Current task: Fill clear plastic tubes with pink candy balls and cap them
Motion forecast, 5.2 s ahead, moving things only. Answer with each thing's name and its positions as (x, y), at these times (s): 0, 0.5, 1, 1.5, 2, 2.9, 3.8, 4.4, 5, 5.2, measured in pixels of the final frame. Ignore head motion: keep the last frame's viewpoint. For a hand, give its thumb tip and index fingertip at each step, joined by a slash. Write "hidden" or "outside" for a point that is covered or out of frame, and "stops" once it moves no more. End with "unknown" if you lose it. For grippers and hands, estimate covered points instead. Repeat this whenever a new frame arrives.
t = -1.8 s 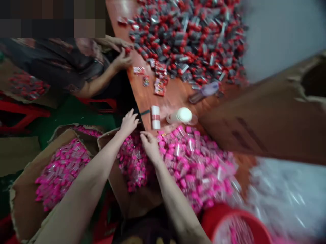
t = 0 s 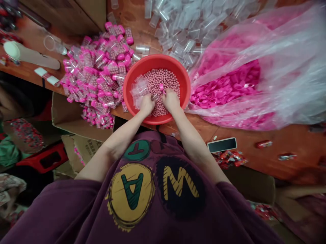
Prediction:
clear plastic tube: (153, 98) (163, 91) (164, 91) (160, 89) (158, 96) (148, 95) (155, 91) (155, 88) (152, 89) (152, 89)
pink plastic cap: (161, 87) (164, 108) (165, 105) (163, 105) (161, 104) (159, 102) (160, 88) (160, 85) (155, 86) (156, 86)
left hand: (154, 101)/(155, 100) (164, 94)/(163, 93) (166, 94)/(166, 89) (162, 83)/(163, 84) (157, 89)/(161, 92) (147, 83)/(151, 87) (159, 91)/(159, 88) (158, 86)/(158, 83) (156, 88)/(155, 85) (156, 87)/(155, 84)
right hand: (164, 94)/(163, 93) (163, 108)/(162, 107) (171, 99)/(167, 99) (170, 100)/(168, 98) (160, 90)/(160, 84) (159, 106)/(159, 106) (160, 89)/(159, 86) (161, 89)/(157, 83) (157, 88)/(153, 85) (156, 89)/(153, 85)

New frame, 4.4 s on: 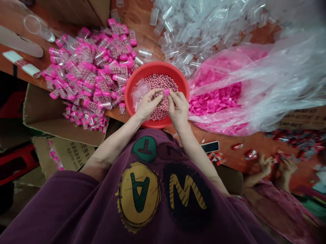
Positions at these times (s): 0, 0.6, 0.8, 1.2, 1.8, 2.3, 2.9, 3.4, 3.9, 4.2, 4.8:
clear plastic tube: (161, 94) (158, 95) (159, 95) (161, 95) (165, 99) (165, 101) (163, 105) (163, 107) (157, 101) (74, 60) hidden
pink plastic cap: (167, 92) (163, 93) (164, 93) (166, 91) (171, 97) (170, 98) (168, 103) (166, 102) (157, 95) (74, 53) hidden
left hand: (164, 93)/(164, 90) (163, 94)/(161, 91) (164, 94)/(162, 91) (168, 98)/(165, 93) (173, 100)/(169, 97) (175, 101)/(170, 100) (169, 107)/(166, 103) (167, 103)/(165, 104) unknown
right hand: (168, 96)/(163, 90) (165, 96)/(160, 91) (165, 96)/(160, 92) (167, 94)/(164, 89) (174, 99)/(168, 93) (173, 102)/(167, 96) (170, 106)/(170, 99) (158, 112)/(162, 100) (155, 115)/(160, 100) (156, 113)/(156, 107) (149, 95)/(148, 95)

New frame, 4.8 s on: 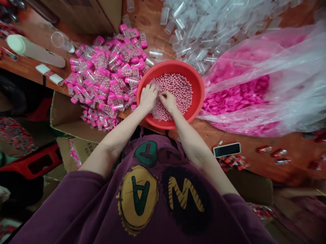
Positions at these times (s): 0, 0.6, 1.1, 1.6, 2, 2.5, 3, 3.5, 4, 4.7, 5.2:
clear plastic tube: (156, 89) (169, 101) (167, 93) (179, 101) (186, 101) (175, 103) (171, 106) stops
pink plastic cap: hidden hidden hidden hidden (231, 108) (183, 95) (186, 101) (180, 102) (185, 101) (177, 103) (179, 100)
left hand: (155, 94)/(159, 92) (165, 104)/(167, 96) (168, 97)/(169, 98) (178, 105)/(181, 99) (186, 103)/(193, 97) (177, 96)/(183, 101) (173, 100)/(178, 102) (175, 105)/(181, 102) (172, 104)/(179, 102) (172, 104)/(177, 103) (171, 102)/(177, 100)
right hand: (159, 96)/(159, 96) (173, 102)/(175, 103) (179, 107)/(180, 102) (210, 108)/(208, 105) (226, 100)/(225, 102) (193, 96)/(193, 91) (185, 105)/(182, 98) (178, 108)/(179, 103) (187, 103)/(185, 96) (182, 105)/(177, 100) (183, 101)/(180, 97)

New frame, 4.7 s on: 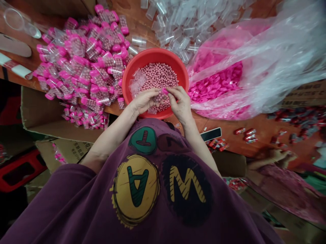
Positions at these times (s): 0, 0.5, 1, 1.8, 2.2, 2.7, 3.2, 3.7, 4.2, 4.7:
clear plastic tube: (160, 98) (159, 96) (162, 94) (167, 91) (162, 91) (162, 93) (165, 97) (162, 101) (164, 105) (162, 106)
pink plastic cap: (165, 91) (166, 88) (180, 100) (177, 86) (169, 87) (168, 90) (170, 94) (166, 99) (167, 100) (164, 101)
left hand: (160, 93)/(165, 92) (159, 91)/(164, 89) (165, 98)/(166, 95) (168, 93)/(167, 88) (164, 93)/(164, 88) (168, 91)/(164, 90) (170, 94)/(166, 94) (168, 98)/(166, 97) (170, 100)/(167, 99) (168, 102)/(164, 101)
right hand: (169, 93)/(164, 89) (170, 89)/(167, 85) (182, 102)/(180, 99) (180, 89)/(178, 83) (172, 90)/(168, 85) (171, 93)/(166, 89) (172, 99)/(167, 95) (170, 103)/(164, 99) (158, 109)/(164, 94) (158, 111)/(162, 98)

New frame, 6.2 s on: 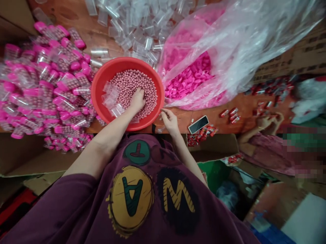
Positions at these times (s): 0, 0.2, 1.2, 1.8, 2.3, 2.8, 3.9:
clear plastic tube: (142, 94) (142, 95) (133, 108) (144, 107) (145, 104) (145, 105) (146, 112)
pink plastic cap: hidden hidden (173, 89) (158, 101) (153, 97) (150, 101) (152, 110)
left hand: (144, 100)/(147, 96) (143, 100)/(144, 93) (134, 97)/(140, 105) (142, 98)/(150, 102) (144, 106)/(150, 96) (148, 101)/(150, 102) (152, 106)/(151, 109)
right hand: (162, 111)/(160, 109) (170, 101)/(168, 98) (167, 92)/(168, 93) (156, 103)/(156, 97) (155, 101)/(152, 92) (150, 104)/(148, 101) (155, 94)/(146, 91)

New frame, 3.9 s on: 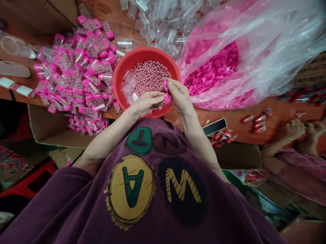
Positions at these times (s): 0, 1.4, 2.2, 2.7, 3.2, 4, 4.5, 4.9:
clear plastic tube: (161, 100) (158, 102) (153, 104) (151, 104) hidden hidden hidden hidden
pink plastic cap: (167, 98) (160, 96) (155, 98) (152, 98) hidden hidden hidden hidden
clear plastic tube: hidden hidden hidden hidden hidden (149, 95) (159, 93) (153, 93)
left hand: (168, 94)/(167, 97) (158, 97)/(159, 102) (154, 99)/(155, 99) (152, 98)/(153, 100) unknown
right hand: (173, 80)/(163, 79) (154, 106)/(160, 91) (152, 104)/(154, 93) (148, 104)/(151, 95) (150, 106)/(149, 100) (156, 97)/(156, 95) (189, 92)/(190, 91) (189, 90)/(189, 88)

